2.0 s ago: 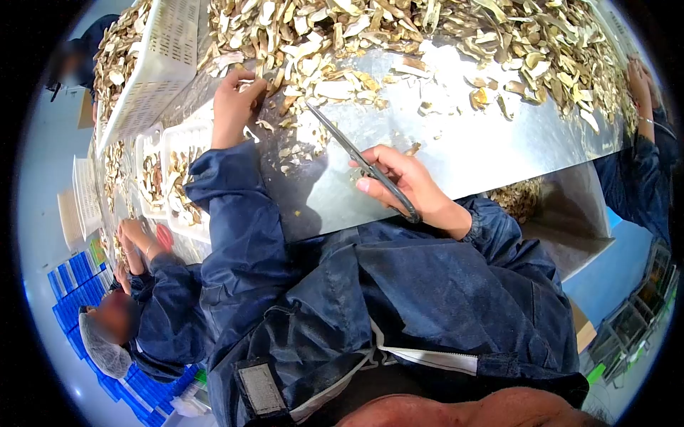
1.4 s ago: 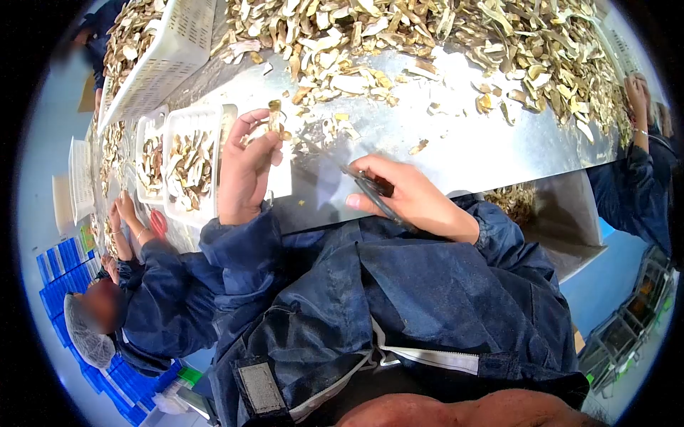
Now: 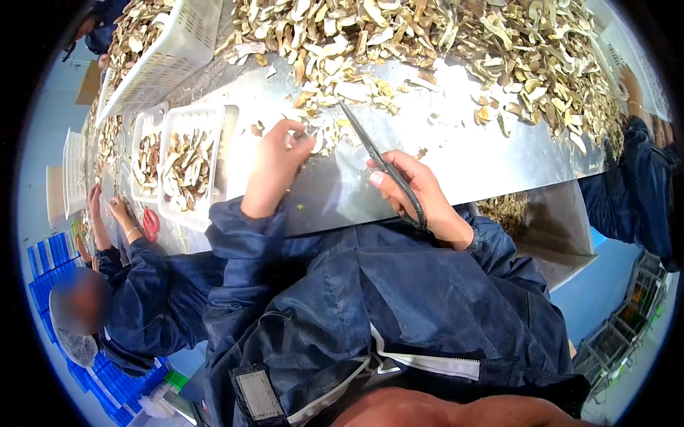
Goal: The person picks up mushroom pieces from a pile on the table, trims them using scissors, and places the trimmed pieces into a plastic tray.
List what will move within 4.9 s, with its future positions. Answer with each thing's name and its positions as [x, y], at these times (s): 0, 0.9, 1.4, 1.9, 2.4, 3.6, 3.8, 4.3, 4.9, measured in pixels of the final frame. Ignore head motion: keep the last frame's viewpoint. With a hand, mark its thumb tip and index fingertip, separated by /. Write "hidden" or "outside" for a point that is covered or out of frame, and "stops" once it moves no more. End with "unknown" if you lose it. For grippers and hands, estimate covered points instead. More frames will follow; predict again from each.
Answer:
black-handled scissors: [387, 168] [384, 167] [384, 167] [384, 169] [377, 181] [398, 149] stops
small pale mushroom piece: [296, 136] [245, 133] [265, 138] [278, 134] [292, 130] [175, 138] hidden hidden hidden
left hand: [310, 141]/[301, 136] [252, 139]/[246, 121] [255, 139]/[263, 137] [267, 137]/[274, 134] [287, 140]/[295, 133] [197, 143]/[179, 134] [290, 109]/[282, 96] [286, 108]/[294, 112] [283, 90]/[288, 94]
right hand: [374, 178]/[370, 170] [374, 178]/[368, 171] [374, 180]/[369, 172] [374, 181]/[369, 171] [362, 198]/[363, 179] [391, 154]/[383, 149] [389, 158]/[382, 152] stops

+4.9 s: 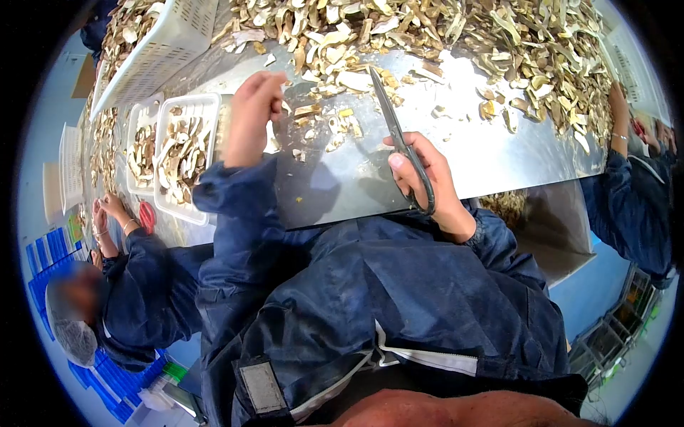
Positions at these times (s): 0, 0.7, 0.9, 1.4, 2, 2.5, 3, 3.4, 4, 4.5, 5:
black-handled scissors: [402, 145] [398, 146] [401, 147] [374, 165] [382, 175] [422, 131] stops
small white mushroom piece: hidden [299, 77] [305, 74] [312, 118] [322, 135] hidden hidden hidden hidden hidden hidden
bunch of yellowish mushroom pieces: hidden hidden hidden hidden hidden [326, 90] [300, 109] [299, 103] [288, 91] [164, 159] hidden
left hand: [283, 79]/[287, 83] [303, 79]/[292, 81] [310, 78]/[301, 78] [312, 123]/[312, 122] [319, 138]/[318, 138] [331, 91]/[320, 89] [275, 86]/[282, 93] [306, 94]/[312, 93] [301, 92]/[300, 84] [153, 140]/[159, 134] [146, 148]/[146, 138]
right hand: [391, 156]/[385, 145] [386, 157]/[381, 144] [389, 158]/[384, 145] [358, 186]/[369, 149] [369, 184]/[377, 164] [415, 137]/[406, 130] stops

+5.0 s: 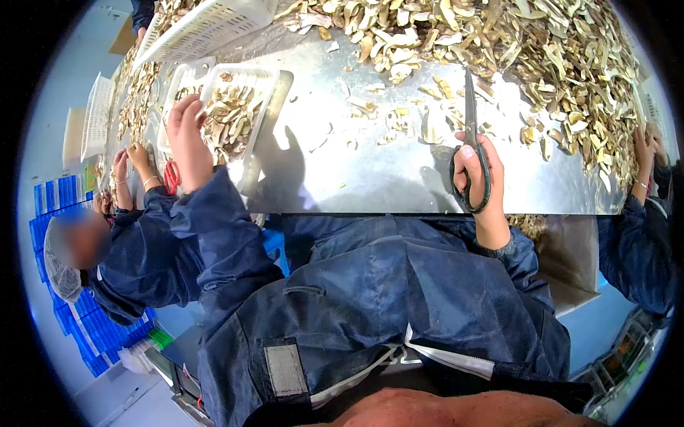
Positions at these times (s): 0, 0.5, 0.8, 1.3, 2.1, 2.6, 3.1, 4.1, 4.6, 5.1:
black-handled scissors: [471, 144] [490, 147] [492, 146] [492, 148] [493, 146] [495, 145] [515, 149] stops
broad white mushroom slice: [434, 125] [439, 122] [421, 114] hidden hidden hidden hidden hidden hidden hidden
bunch of dried mushroom slices: hidden hidden hidden hidden hidden hidden hidden hidden [473, 73] [474, 88]
left hand: [195, 103]/[196, 93] [443, 131]/[440, 105] [423, 128]/[426, 105] [435, 96]/[434, 89] [442, 99]/[438, 91] [444, 107]/[440, 100] [487, 83]/[478, 75] [472, 104]/[468, 94] [472, 77]/[467, 67] [465, 97]/[460, 86]
right hand: [464, 146]/[456, 136] [489, 145]/[476, 135] [491, 147]/[475, 135] [490, 148]/[477, 137] [490, 147]/[478, 138] [492, 147]/[480, 137] [516, 151]/[501, 137] stops

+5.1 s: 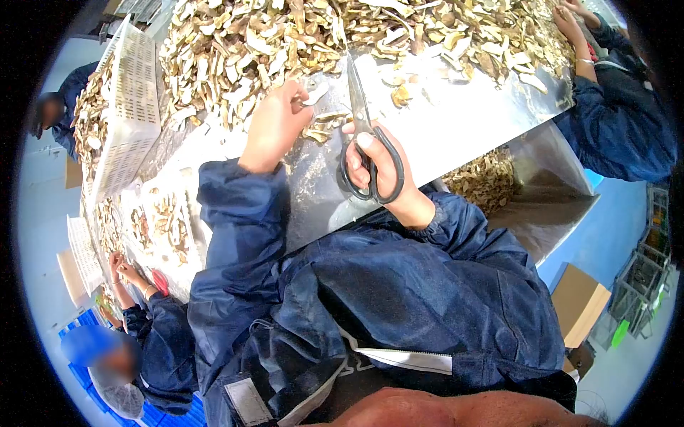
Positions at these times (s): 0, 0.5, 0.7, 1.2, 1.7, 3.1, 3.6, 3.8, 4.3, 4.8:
black-handled scissors: [363, 128] [365, 129] [363, 129] [365, 130] [365, 128] [351, 133] stops
bunch of dried mushroom slices: [313, 94] [314, 92] [312, 81] [310, 87] [260, 116] hidden hidden hidden hidden hidden
long cream mushroom slice: hidden hidden hidden hidden hidden hidden [251, 154] [229, 162] [254, 140] [245, 144]
left hand: [309, 109]/[301, 102] [326, 97]/[311, 94] [320, 85]/[311, 76] [316, 93]/[313, 78] [255, 86]/[260, 95] [244, 165]/[234, 149] [253, 161]/[247, 151] [236, 168]/[227, 165] [259, 145]/[254, 134] [259, 146]/[254, 144]
right hand: [362, 136]/[347, 131] [362, 134]/[344, 131] [363, 134]/[345, 130] [364, 135]/[346, 132] [364, 136]/[348, 131] [349, 138]/[335, 132] stops

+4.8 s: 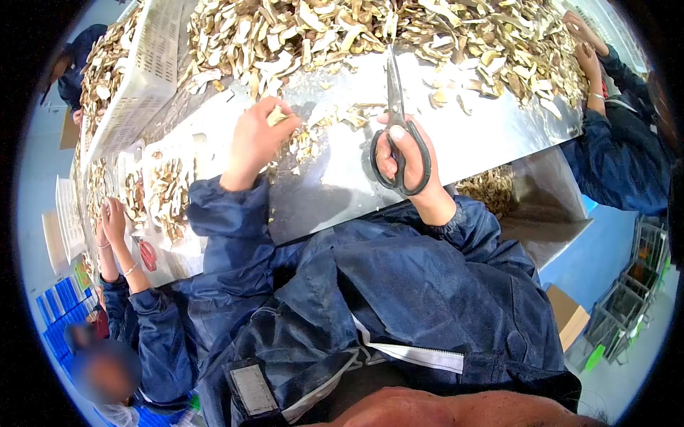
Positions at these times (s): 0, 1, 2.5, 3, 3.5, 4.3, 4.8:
black-handled scissors: [398, 124] [395, 124] [337, 189] [329, 192] [340, 166] [361, 151] [360, 152]
long cream mushroom slice: [278, 115] [258, 139] [260, 145] [273, 159] hidden hidden hidden
left hand: [293, 120]/[287, 117] [274, 143]/[264, 147] [249, 155]/[251, 148] [261, 165]/[265, 159] [168, 183]/[168, 178] [263, 129]/[259, 120] [252, 95]/[248, 86]
right hand: [396, 128]/[379, 120] [394, 128]/[378, 120] [324, 206]/[325, 191] [316, 206]/[320, 191] [328, 177]/[330, 177] [349, 165]/[344, 152] [350, 165]/[344, 154]

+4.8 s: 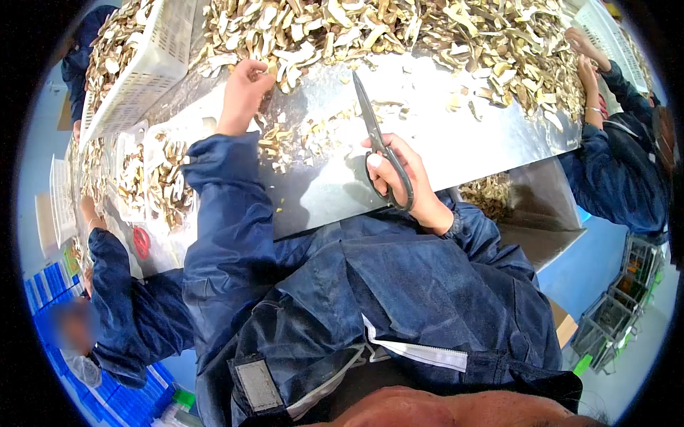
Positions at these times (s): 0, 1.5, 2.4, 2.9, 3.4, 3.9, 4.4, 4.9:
black-handled scissors: [381, 146] [355, 168] [373, 141] stops
thin pale mushroom piece: [265, 73] [290, 129] hidden hidden hidden hidden hidden hidden
bunch of cream and brown mushroom slices: hidden hidden [260, 100] [273, 95] [286, 81] [283, 87] [213, 134] hidden
left hand: [270, 82]/[266, 73] [296, 142]/[295, 124] [251, 80]/[260, 83] [279, 89]/[275, 95] [295, 70]/[289, 72] [296, 76]/[291, 78] [204, 117]/[213, 114] [155, 153]/[144, 152]
right hand: [371, 157]/[364, 147] [338, 183]/[347, 161] [362, 148]/[355, 142] [363, 153]/[356, 145] stops

